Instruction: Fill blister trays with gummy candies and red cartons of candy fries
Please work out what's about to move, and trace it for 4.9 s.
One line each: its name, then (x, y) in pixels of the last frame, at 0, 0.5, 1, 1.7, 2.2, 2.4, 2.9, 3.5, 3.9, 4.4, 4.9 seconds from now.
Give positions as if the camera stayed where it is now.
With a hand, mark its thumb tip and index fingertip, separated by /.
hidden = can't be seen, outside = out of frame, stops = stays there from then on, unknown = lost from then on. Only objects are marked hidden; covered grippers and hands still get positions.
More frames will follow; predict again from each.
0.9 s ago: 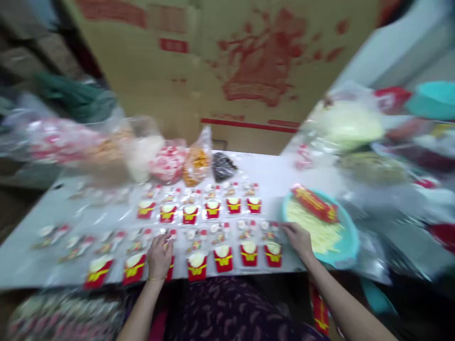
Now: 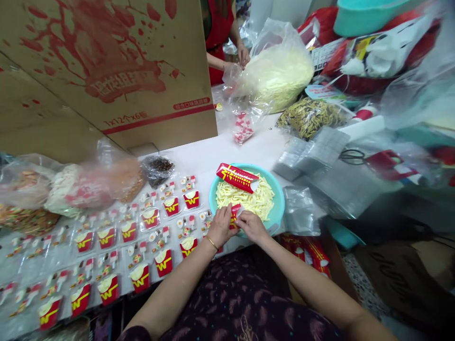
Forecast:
red candy fries carton: (235, 216) (205, 222) (202, 227) (213, 223) (229, 212) (231, 211) (231, 211) (230, 211) (234, 218) (223, 219) (223, 226)
left hand: (237, 229)/(234, 204) (214, 227)/(205, 213) (210, 234)/(195, 218) (220, 232)/(208, 211) (231, 222)/(225, 202) (233, 219)/(228, 201) (234, 219)/(230, 203) (237, 219)/(228, 204) (238, 220)/(230, 209) (227, 224)/(221, 211) (224, 228)/(223, 215)
right hand: (234, 223)/(237, 231) (262, 197)/(260, 192) (228, 196)/(224, 193) (239, 216)/(232, 209) (236, 210)/(233, 199) (234, 207)/(232, 203) (234, 212)/(234, 217) (237, 210)/(231, 209) (240, 212)/(238, 211) (252, 221)/(251, 222) (230, 216)/(229, 218)

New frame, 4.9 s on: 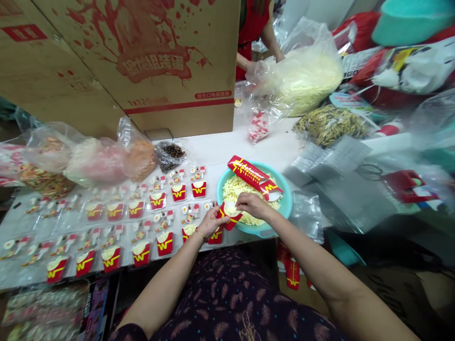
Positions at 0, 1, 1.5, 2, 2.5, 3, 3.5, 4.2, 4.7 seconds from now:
red candy fries carton: (230, 215) (223, 220) (175, 224) (79, 248) (74, 214) (70, 220) stops
red candy fries carton: hidden hidden hidden hidden hidden hidden hidden (275, 196) (226, 220)
left hand: (231, 217)/(230, 206) (225, 220)/(224, 209) (167, 226)/(167, 217) (67, 251)/(67, 242) (76, 237)/(72, 229) (80, 235)/(76, 227) (98, 222)/(99, 215) (231, 225)/(231, 206) (228, 230)/(226, 208)
right hand: (238, 207)/(237, 209) (228, 216)/(224, 221) (181, 207)/(179, 209) (48, 256)/(55, 258) (56, 213)/(62, 215) (60, 217)/(62, 216) (155, 218)/(158, 222) (269, 205)/(267, 208) (235, 219)/(234, 223)

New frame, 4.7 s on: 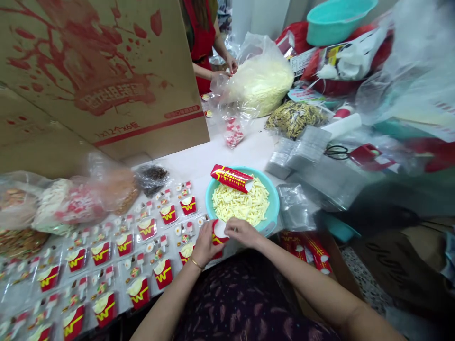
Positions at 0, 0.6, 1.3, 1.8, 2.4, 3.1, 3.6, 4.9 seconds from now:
red candy fries carton: (220, 232) (198, 229) (220, 219) (228, 213) (227, 212) (225, 213) (219, 215) (227, 219)
left hand: (224, 242)/(217, 220) (208, 236)/(193, 218) (226, 228)/(217, 208) (233, 222)/(224, 203) (234, 220)/(223, 204) (231, 220)/(222, 206) (226, 223)/(217, 208) (231, 217)/(226, 209)
right hand: (228, 229)/(228, 233) (232, 207)/(229, 206) (237, 211)/(234, 204) (231, 214)/(227, 205) (234, 211)/(228, 203) (234, 209)/(229, 207) (242, 208)/(242, 209) (227, 210)/(227, 212)

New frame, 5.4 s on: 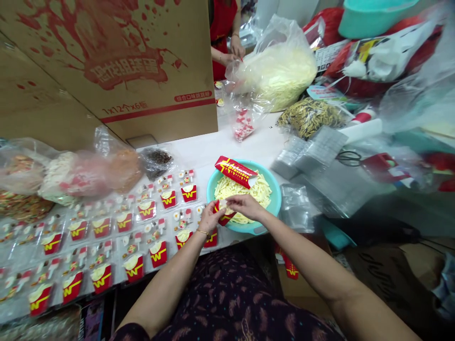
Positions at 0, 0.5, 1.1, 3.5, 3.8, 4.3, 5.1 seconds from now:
red candy fries carton: (225, 212) (220, 212) (161, 236) (29, 252) stops
red candy fries carton: hidden hidden hidden hidden hidden (250, 180) (233, 209)
left hand: (226, 209)/(223, 202) (219, 209)/(216, 201) (166, 237)/(167, 229) (25, 260)/(27, 254) (81, 239)/(84, 232) (200, 215)/(204, 205) (234, 218)/(234, 196)
right hand: (232, 205)/(224, 201) (243, 196)/(240, 194) (156, 236)/(164, 242) (129, 260)/(135, 256) (213, 211)/(218, 208) (248, 181)/(247, 183) (244, 209)/(242, 211)

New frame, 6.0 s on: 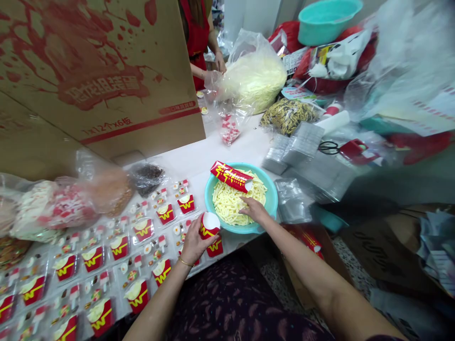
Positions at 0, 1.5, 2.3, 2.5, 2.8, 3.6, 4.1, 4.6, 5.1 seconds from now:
red candy fries carton: (209, 225) (227, 210) (217, 213) (222, 212) (225, 208) (225, 204) (226, 211) (220, 212) (216, 217)
left hand: (215, 235)/(204, 213) (232, 218)/(224, 200) (221, 220)/(216, 203) (225, 220)/(220, 203) (229, 216)/(224, 201) (234, 213)/(223, 198) (231, 207)/(225, 201) (223, 208)/(219, 205) (221, 220)/(216, 208)
right hand: (242, 210)/(242, 198) (232, 207)/(226, 206) (244, 207)/(240, 206) (240, 206)/(236, 203) (229, 208)/(225, 209) (234, 205)/(230, 195) (235, 208)/(231, 202) (240, 204)/(238, 202) (243, 200)/(241, 198)

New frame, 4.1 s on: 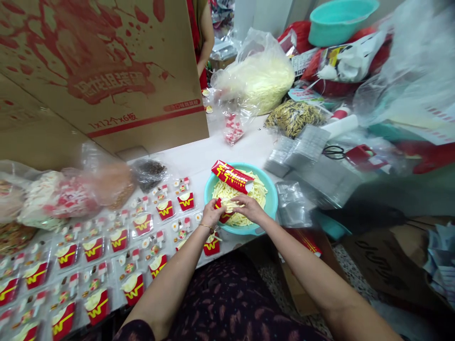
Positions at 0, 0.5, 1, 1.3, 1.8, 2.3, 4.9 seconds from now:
red candy fries carton: (224, 210) (218, 211) (214, 216) (215, 220) (193, 225) (183, 236) outside
left hand: (229, 207)/(224, 200) (221, 207)/(217, 204) (219, 219)/(214, 207) (223, 220)/(219, 210) (197, 223)/(192, 216) (181, 237)/(181, 229) outside
right hand: (233, 208)/(230, 201) (239, 204)/(237, 202) (242, 200)/(240, 199) (222, 216)/(214, 214) (216, 240)/(211, 236) (225, 227)/(221, 222) outside

